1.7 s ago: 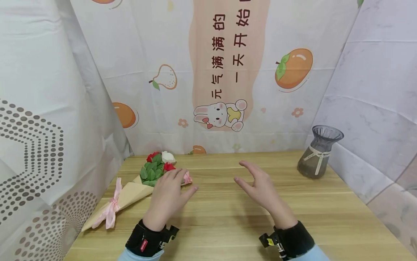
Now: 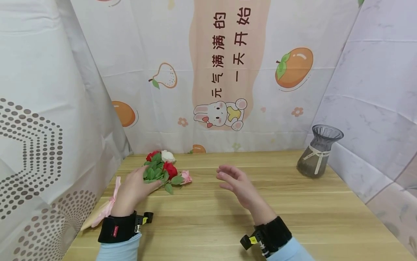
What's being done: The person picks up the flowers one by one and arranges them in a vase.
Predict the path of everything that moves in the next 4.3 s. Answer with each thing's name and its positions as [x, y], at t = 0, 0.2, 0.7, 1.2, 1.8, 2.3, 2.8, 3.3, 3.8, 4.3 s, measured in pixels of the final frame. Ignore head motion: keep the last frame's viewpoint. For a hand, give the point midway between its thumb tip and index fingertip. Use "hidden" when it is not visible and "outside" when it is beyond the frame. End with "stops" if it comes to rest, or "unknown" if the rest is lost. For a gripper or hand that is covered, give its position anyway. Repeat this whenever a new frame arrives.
rose bouquet wrapped in kraft paper: [139, 187] [139, 187] [139, 187] [139, 187] [139, 188] [138, 188] [139, 188] [139, 189] [145, 189] [156, 189]
left hand: [157, 175] [153, 175] [147, 178] [140, 182] [136, 186] [133, 190] [134, 191] [135, 191] [142, 193] [154, 193]
right hand: [223, 172] [219, 173] [206, 177] [196, 179] [187, 184] [183, 186] [186, 185] [190, 185] [194, 183] [202, 181]

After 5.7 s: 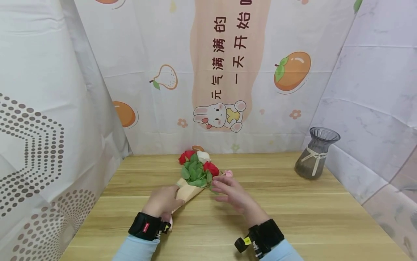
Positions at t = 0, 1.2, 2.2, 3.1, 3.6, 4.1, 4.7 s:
rose bouquet wrapped in kraft paper: [186, 191] [208, 194] [213, 195] [216, 196] [221, 197] stops
pink ribbon: [167, 218] [205, 219] [211, 215] [217, 216] [225, 213] stops
left hand: [184, 198] [208, 209] [207, 201] [210, 213] [217, 216] [217, 212] [213, 211]
right hand: [217, 182] [233, 185] [234, 188] [235, 189] [241, 188] [242, 187] [237, 194]

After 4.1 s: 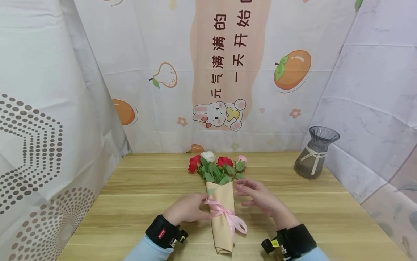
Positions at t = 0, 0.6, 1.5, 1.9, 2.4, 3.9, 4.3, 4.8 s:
left hand: [216, 210] [212, 209] [208, 197] [215, 203] [218, 206] stops
right hand: [241, 186] [236, 193] [247, 188] [244, 209] [237, 221] [236, 218] [233, 212] [231, 213]

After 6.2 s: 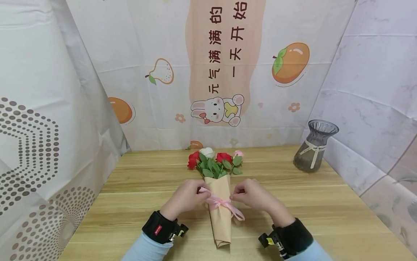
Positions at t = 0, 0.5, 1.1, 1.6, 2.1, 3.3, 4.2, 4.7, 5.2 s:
left hand: [211, 196] [208, 197] [206, 197] [205, 198] [205, 198] [203, 196] [202, 195] [202, 194] [199, 194]
right hand: [237, 202] [240, 201] [240, 202] [241, 202] [242, 202] [245, 200] [245, 199] [246, 199] [249, 198]

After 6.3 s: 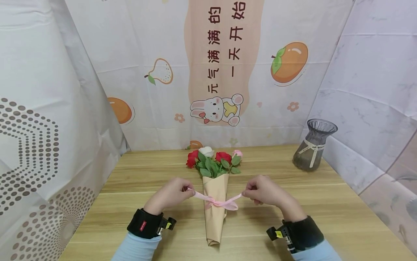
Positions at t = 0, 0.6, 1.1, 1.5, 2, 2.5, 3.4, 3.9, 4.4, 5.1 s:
left hand: [197, 195] [207, 205] [212, 207] [213, 205] [213, 203] [212, 200] [203, 193] [199, 191] [195, 189] [180, 181]
right hand: [250, 198] [238, 207] [232, 215] [232, 212] [232, 210] [233, 210] [235, 208] [237, 205] [240, 202] [251, 191]

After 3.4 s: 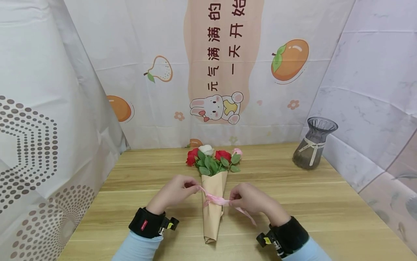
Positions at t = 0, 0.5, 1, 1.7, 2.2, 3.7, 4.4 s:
left hand: [203, 191] [199, 189] [195, 187] [180, 179] [168, 182] [165, 186] [172, 172]
right hand: [235, 206] [237, 203] [240, 200] [251, 189] [260, 189] [266, 186] [264, 170]

